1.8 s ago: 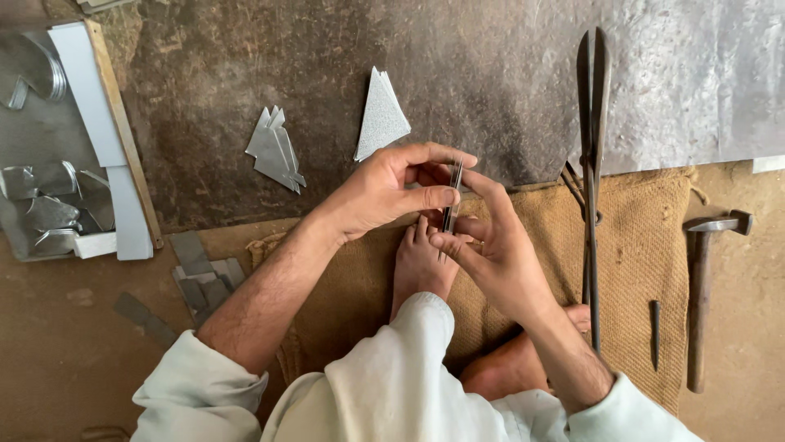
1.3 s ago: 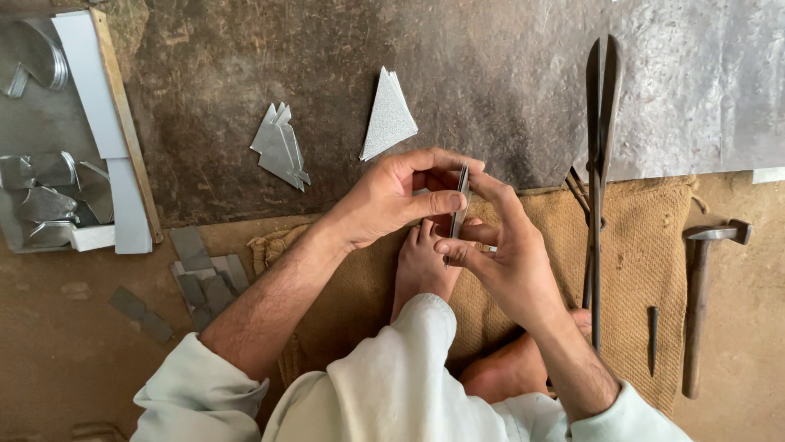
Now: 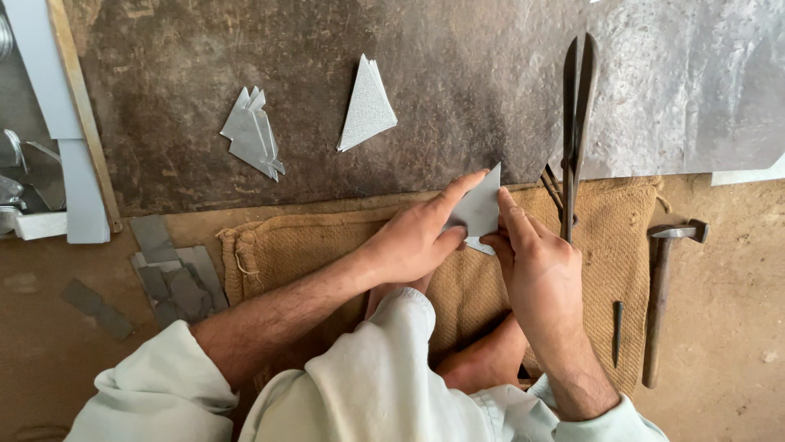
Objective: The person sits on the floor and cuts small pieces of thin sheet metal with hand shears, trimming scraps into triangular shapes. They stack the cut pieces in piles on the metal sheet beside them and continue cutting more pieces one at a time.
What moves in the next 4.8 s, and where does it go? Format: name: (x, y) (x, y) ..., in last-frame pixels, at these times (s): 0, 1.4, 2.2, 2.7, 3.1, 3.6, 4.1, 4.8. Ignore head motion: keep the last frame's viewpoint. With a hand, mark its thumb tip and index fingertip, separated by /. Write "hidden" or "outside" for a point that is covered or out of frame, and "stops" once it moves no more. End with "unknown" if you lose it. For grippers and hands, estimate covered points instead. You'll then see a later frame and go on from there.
bunch of sheet metal triangles: (478, 206) (559, 105) (560, 108) (556, 116) (575, 48) (587, 103) (582, 107) (587, 113)
left hand: (461, 231)/(479, 165) (544, 124)/(552, 92) (551, 127)/(540, 126) (545, 138)/(539, 136) (564, 53)/(558, 45) (564, 90)/(552, 81) (563, 96)/(548, 93) (562, 96)/(552, 88)
right hand: (486, 235)/(499, 189) (529, 290)/(533, 280) (558, 280)/(545, 274) (552, 278)/(547, 281) (565, 288)/(547, 285) (556, 287)/(546, 283) (557, 286)/(537, 279) (551, 277)/(546, 262)

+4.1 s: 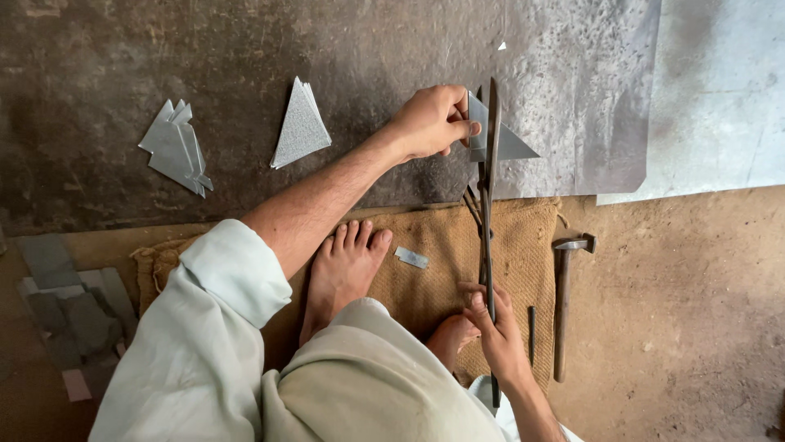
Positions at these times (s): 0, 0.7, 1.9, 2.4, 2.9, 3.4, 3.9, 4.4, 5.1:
bunch of sheet metal triangles: (493, 138) (497, 142) (433, 175) (349, 101) (407, 164) (403, 206) (418, 190) (450, 181) (469, 113)
left hand: (477, 127)/(466, 124) (477, 126)/(469, 119) (402, 190)/(394, 175) (346, 90)/(328, 101) (377, 223)/(370, 167) (398, 206)/(412, 175) (412, 195)/(408, 160) (444, 182)/(439, 154) (467, 119)/(463, 96)
right hand: (478, 295)/(462, 290) (474, 287)/(470, 274) (450, 210)/(468, 207) (404, 121)/(420, 132) (384, 201)/(388, 166) (393, 248)/(406, 201) (417, 224)/(442, 182) (463, 228)/(477, 205) (458, 305)/(476, 286)

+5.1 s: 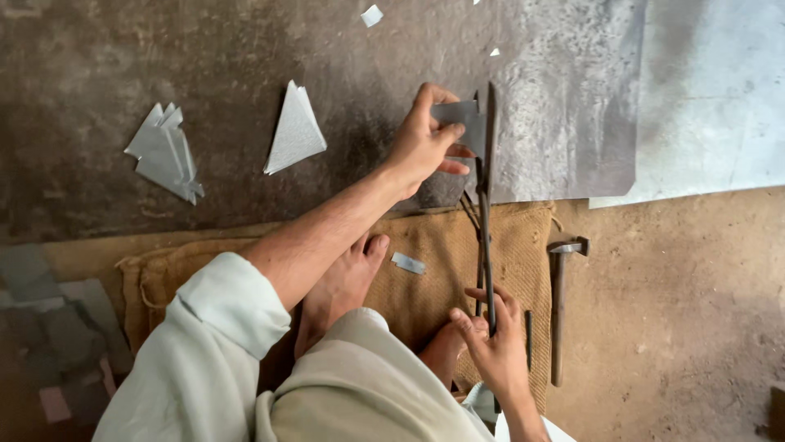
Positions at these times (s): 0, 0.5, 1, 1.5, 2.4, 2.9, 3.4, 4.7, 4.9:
long iron hand shears: (485, 203) (481, 206) (480, 207) (485, 206) (482, 203) (484, 205) (479, 186) (479, 186) (479, 199)
bunch of sheet metal triangles: (461, 120) (463, 126) (464, 124) (466, 152) (458, 161) (458, 158) (454, 189) (462, 82) (481, 84)
left hand: (460, 126)/(455, 103) (456, 129)/(455, 106) (461, 128)/(456, 99) (456, 166)/(451, 132) (459, 177)/(455, 147) (455, 162)/(462, 133) (447, 206)/(447, 165) (445, 102)/(444, 80) (465, 102)/(465, 79)
right hand: (455, 316)/(472, 295) (455, 304)/(460, 295) (467, 294)/(466, 293) (476, 302)/(465, 298) (472, 292)/(466, 285) (470, 295)/(468, 285) (488, 202)/(486, 193) (468, 271)/(498, 255) (475, 302)/(486, 312)

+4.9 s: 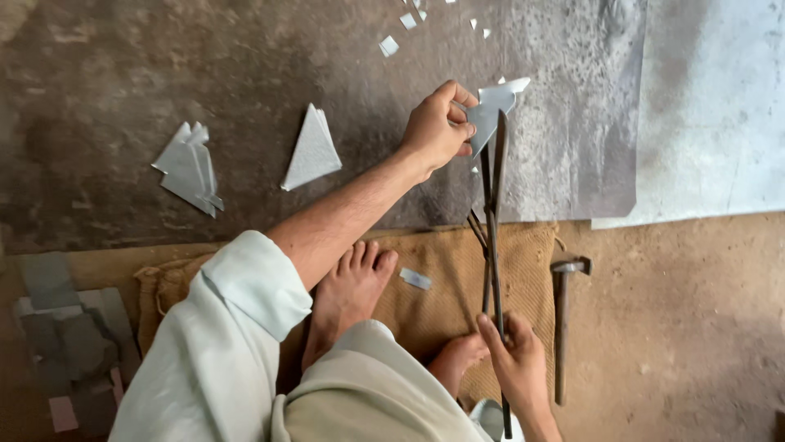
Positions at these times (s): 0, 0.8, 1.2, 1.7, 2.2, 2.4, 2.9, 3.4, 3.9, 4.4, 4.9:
bunch of sheet metal triangles: (489, 112) (510, 143) (510, 143) (484, 198) (453, 265) (468, 235) (464, 178) (464, 192) (463, 197) (461, 202) (434, 167)
left hand: (474, 127)/(474, 107) (478, 161)/(485, 143) (473, 159)/(483, 142) (443, 150)/(441, 141) (451, 246)/(452, 227) (465, 222)/(472, 209) (470, 165)/(475, 156) (471, 183)/(477, 168) (468, 185)/(473, 175) (465, 190)/(468, 177) (425, 161)/(413, 153)
right hand: (480, 320)/(491, 330) (470, 307)/(467, 309) (469, 300)/(470, 324) (498, 313)/(500, 293) (474, 265)/(474, 252) (481, 262)/(496, 240) (478, 311)/(488, 308) (475, 302)/(474, 299) (470, 301)/(466, 308) (473, 297)/(468, 294) (478, 297)/(494, 284)

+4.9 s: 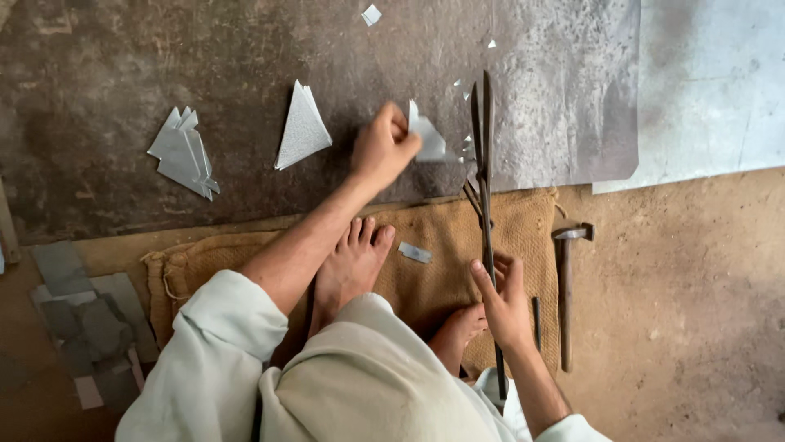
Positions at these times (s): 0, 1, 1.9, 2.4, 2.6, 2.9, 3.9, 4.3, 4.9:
small flat metal gauge: (415, 252) (415, 252) (415, 252) (415, 252) (415, 252) (415, 252) (421, 247) (413, 241) (412, 222)
bunch of sheet metal triangles: (427, 139) hidden outside (157, 134) (167, 144) (181, 144) (186, 153) stops
sheet metal triangle: hidden hidden hidden hidden hidden hidden (298, 138) (289, 135) (378, 254)
right hand: (477, 267)/(495, 254) (476, 264)/(488, 248) (473, 260)/(476, 244) (468, 254)/(474, 236) (473, 258)/(505, 240) (402, 262)/(415, 236) (424, 256)/(419, 242) (417, 251)/(414, 235) (422, 228)/(424, 218)

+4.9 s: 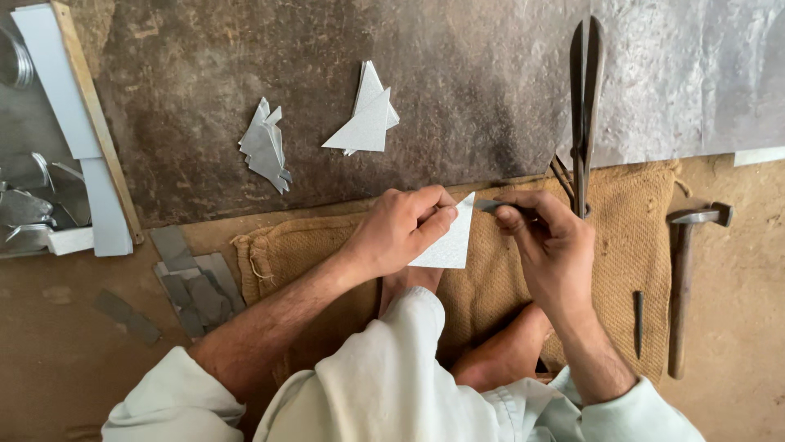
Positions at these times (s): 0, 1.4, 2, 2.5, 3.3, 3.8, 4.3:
small flat metal gauge: (489, 205) (475, 278) (516, 213) (501, 227) (494, 244) stops
sheet metal triangle: (450, 241) (442, 252) (464, 220) (461, 227) (362, 132) (370, 107) (448, 186)
sheet metal triangle: (364, 128) (364, 128) (364, 128) (364, 128) (364, 128) (380, 107) (459, 186)
left hand: (453, 212)/(447, 214) (443, 225)/(441, 221) (457, 216)/(451, 197) (453, 219)/(445, 206) (373, 135)/(362, 69) (382, 130)/(364, 76) (450, 216)/(459, 157)
right hand: (501, 212)/(504, 200) (483, 292)/(478, 282) (519, 225)/(526, 219) (498, 240)/(505, 230) (489, 255)/(500, 240) (456, 244)/(475, 215) (431, 230)/(460, 168)

